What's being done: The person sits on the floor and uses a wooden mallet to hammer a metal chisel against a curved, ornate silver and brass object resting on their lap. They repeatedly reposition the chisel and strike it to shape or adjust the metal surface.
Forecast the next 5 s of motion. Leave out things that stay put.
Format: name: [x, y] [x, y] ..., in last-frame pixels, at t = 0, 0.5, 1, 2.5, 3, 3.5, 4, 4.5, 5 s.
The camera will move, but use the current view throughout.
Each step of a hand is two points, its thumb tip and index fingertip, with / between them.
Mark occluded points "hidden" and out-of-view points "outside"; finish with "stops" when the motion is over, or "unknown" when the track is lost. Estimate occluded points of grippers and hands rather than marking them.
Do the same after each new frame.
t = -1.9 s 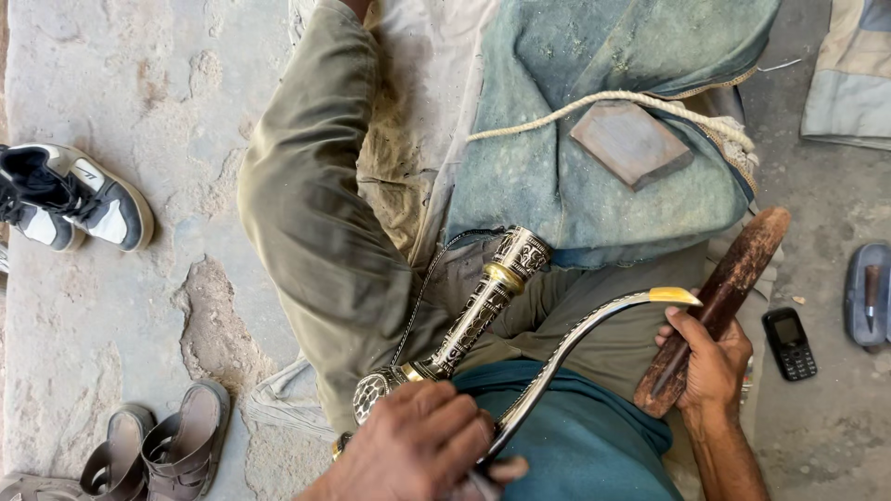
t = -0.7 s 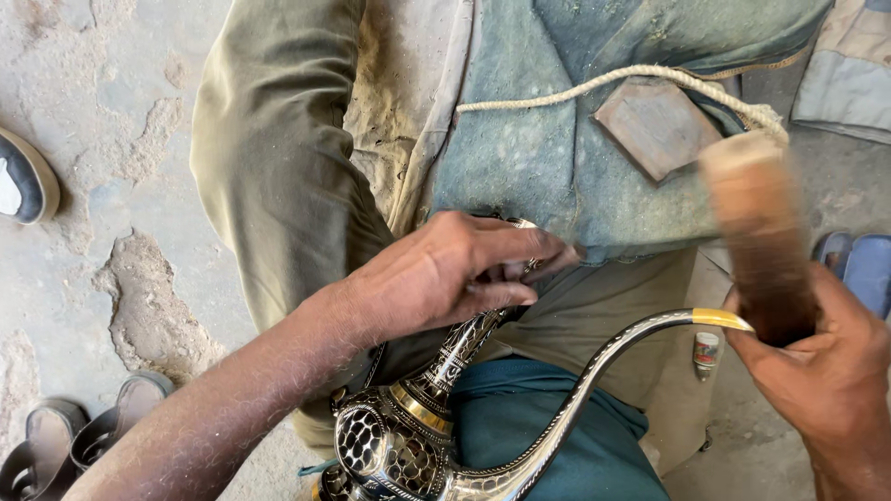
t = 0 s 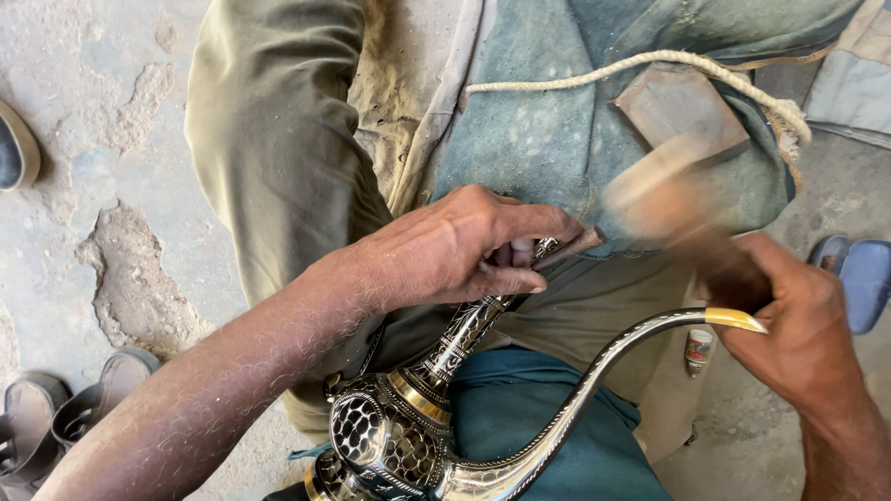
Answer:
wooden mallet stick: [696, 234] [702, 243] [803, 222] [847, 225] [778, 235] [797, 268] [819, 258] [780, 281] [730, 346]
small metal chisel: [565, 250] [568, 255] [567, 259] [568, 270] [570, 271] [585, 285] [582, 278] [602, 280] [616, 307]
left hand: [545, 296]/[585, 230] [547, 296]/[592, 236] [544, 298]/[592, 238] [550, 306]/[607, 263] [539, 305]/[595, 263] [548, 317]/[621, 277] [556, 312]/[608, 265] [587, 315]/[619, 268] [545, 304]/[617, 283]
right hand: [693, 297]/[704, 259] [706, 300]/[716, 271] [710, 292]/[728, 269] [732, 278]/[745, 262] [708, 284]/[734, 257] [698, 303]/[714, 296] [694, 298]/[718, 269] [682, 320]/[704, 299] [648, 400]/[667, 374]

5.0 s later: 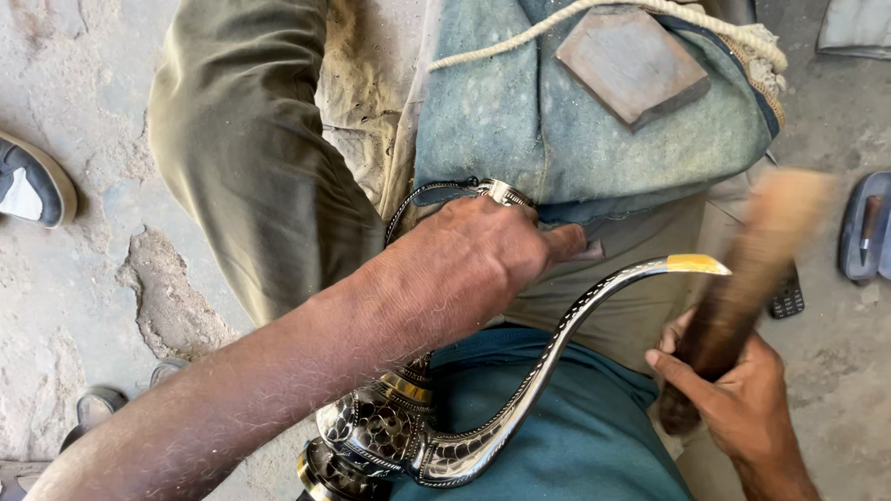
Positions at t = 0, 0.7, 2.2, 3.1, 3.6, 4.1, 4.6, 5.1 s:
wooden mallet stick: [741, 289] [727, 293] [677, 298] [762, 290] [718, 290] [664, 290] [722, 283] [636, 252]
small metal chisel: [585, 252] [576, 248] [559, 262] [559, 263] [556, 267] stops
left hand: [510, 257]/[585, 227] [515, 256]/[587, 228] [522, 236]/[589, 238] [532, 260]/[578, 233] [529, 277]/[584, 245] [522, 287]/[583, 246] [524, 286]/[582, 250] [526, 295]/[592, 258]
right hand: [655, 356]/[674, 327] [648, 360]/[666, 332] [643, 355]/[661, 341] [651, 339]/[666, 329] [650, 341]/[667, 324] [637, 345]/[657, 326] [639, 336]/[661, 318] [613, 322]/[631, 296]

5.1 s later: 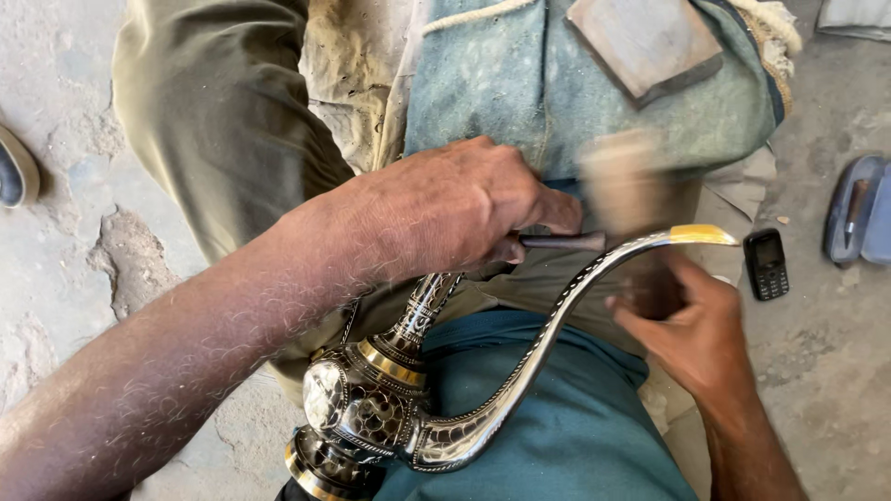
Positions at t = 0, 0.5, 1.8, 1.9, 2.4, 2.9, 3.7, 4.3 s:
wooden mallet stick: [638, 230] [700, 184] [662, 293] [665, 293] [733, 289] [639, 293] [682, 258] [771, 380]
small metal chisel: [560, 242] [555, 238] [561, 231] [560, 243] [573, 239] [570, 226] [560, 196] [485, 264]
left hand: [529, 264]/[600, 225] [532, 249]/[587, 224] [531, 238]/[572, 225] [534, 223]/[561, 231] [552, 205]/[550, 228] [534, 201]/[560, 219] [515, 232]/[549, 186] [473, 300]/[505, 246]
right hand: [613, 301]/[632, 275] [604, 263]/[624, 245] [623, 364]/[635, 343] [625, 362]/[637, 337] [648, 346]/[673, 310] [632, 354]/[642, 314] [622, 321]/[638, 288] [689, 408]/[682, 364]

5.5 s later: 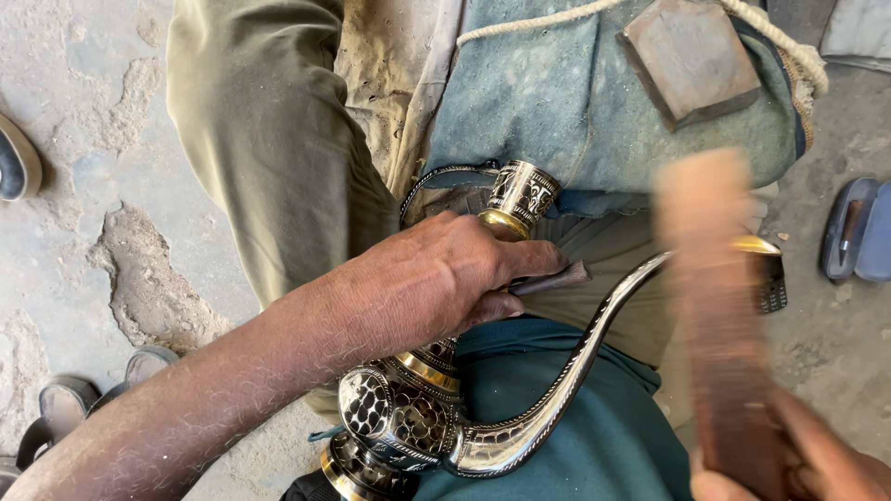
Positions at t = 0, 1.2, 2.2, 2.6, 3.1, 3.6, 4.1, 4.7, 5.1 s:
ornate silver and brass ewer: [432, 362] [432, 362] [432, 362] [432, 362] [432, 362] [432, 362] [432, 362] [432, 362] [458, 327]
wooden mallet stick: [724, 334] [646, 329] [703, 263] [835, 299] [689, 324] [763, 331] [741, 315] [718, 307] [683, 304]
small metal chisel: [546, 281] [545, 288] [554, 288] [568, 285] [580, 288] [574, 292] [568, 296] [469, 222] [445, 254]
left hand: [522, 318]/[581, 264] [519, 320]/[574, 262] [536, 325]/[608, 276] [561, 319]/[603, 269] [534, 275]/[590, 260] [538, 271]/[598, 259] [541, 284]/[608, 275] [485, 252]/[491, 220] [446, 277]/[445, 295]
right hand: [720, 471]/[742, 384] [692, 443]/[716, 352] [678, 421]/[722, 301] [718, 443]/[752, 368] [653, 381]/[663, 348] [672, 362]/[691, 343] [647, 374]/[655, 346] [645, 359]/[663, 339] [625, 345]/[634, 319]

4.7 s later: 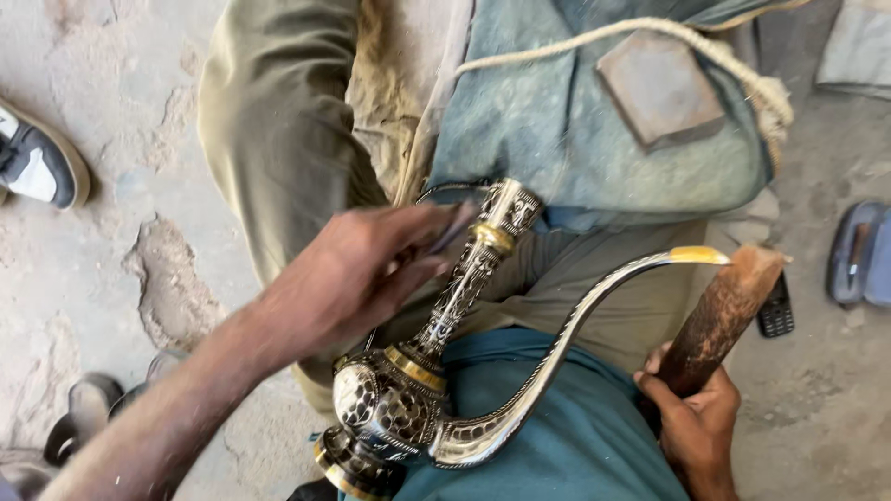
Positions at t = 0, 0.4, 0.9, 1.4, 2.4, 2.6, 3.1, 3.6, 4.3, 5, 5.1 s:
ornate silver and brass ewer: [426, 348] [443, 334] [456, 270] [477, 293] [466, 308] [448, 321] [485, 355] [474, 348] [469, 295] [537, 283] [544, 275]
wooden mallet stick: [713, 327] [669, 320] [688, 212] [719, 259] [681, 257] [703, 242] [809, 283] [792, 272] [757, 202] [744, 238] [687, 258]
small metal chisel: [445, 232] [436, 265] [452, 203] [486, 222] [453, 245] [443, 244] [479, 272] [451, 264] [412, 322] [555, 318] [542, 302]
left hand: [459, 260]/[468, 231] [435, 287]/[436, 305] [456, 225]/[452, 221] [483, 242]/[483, 232] [456, 264]/[468, 266] [440, 265]/[459, 257] [479, 295]/[502, 301] [450, 288]/[474, 270] [430, 341]/[449, 347] [559, 359]/[553, 367] [533, 330]/[532, 326]
right hand: [640, 378]/[658, 358] [613, 360]/[621, 334] [574, 247]/[594, 237] [605, 289]/[621, 280] [579, 308]/[593, 304] [565, 308]/[589, 292] [593, 329]/[633, 293] [700, 273]/[711, 261] [659, 226]/[721, 198] [686, 231]/[702, 220] [655, 249]/[672, 232]

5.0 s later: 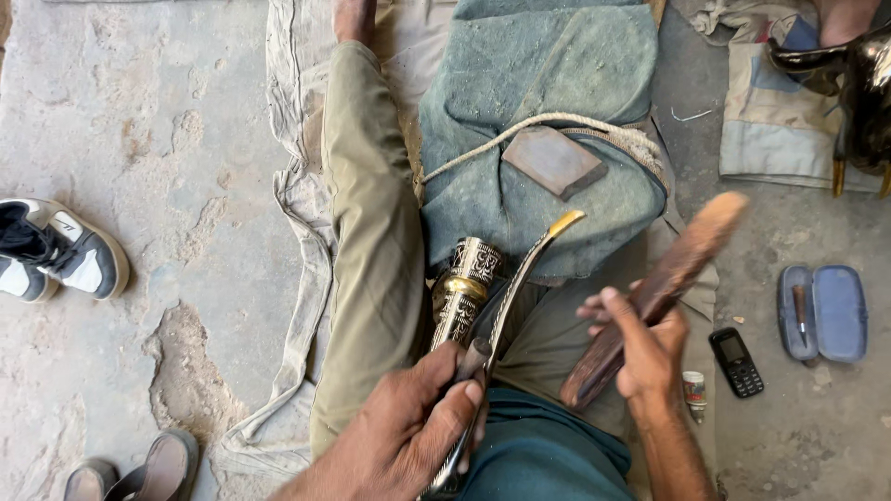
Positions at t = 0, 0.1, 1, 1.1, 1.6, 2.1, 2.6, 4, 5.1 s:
ornate silver and brass ewer: [452, 334] [456, 327] [463, 339] [469, 333] [447, 398] [434, 396] [428, 392] [428, 405] [428, 406]
wooden mallet stick: [654, 299] [617, 319] [629, 319] [632, 322] [638, 330] [655, 329] [604, 251] [697, 322] [646, 376]
small metal chisel: [471, 362] [459, 349] [513, 332] [514, 334] [453, 286] [469, 327] [413, 349] [493, 323] [502, 325]
left hand: [470, 394]/[473, 405] [449, 370]/[455, 371] [522, 358]/[512, 345] [528, 361]/[511, 354] [465, 320]/[468, 303] [468, 353]/[486, 312] [406, 367]/[421, 365] [485, 354]/[503, 313] [485, 351]/[518, 303]
right hand: [607, 296]/[623, 286] [587, 313]/[603, 298] [596, 313]/[612, 294] [599, 315]/[614, 296] [610, 327]/[618, 306] [605, 398]/[622, 368] [509, 344]/[528, 300] [636, 368]/[661, 318] [678, 498]/[691, 414]

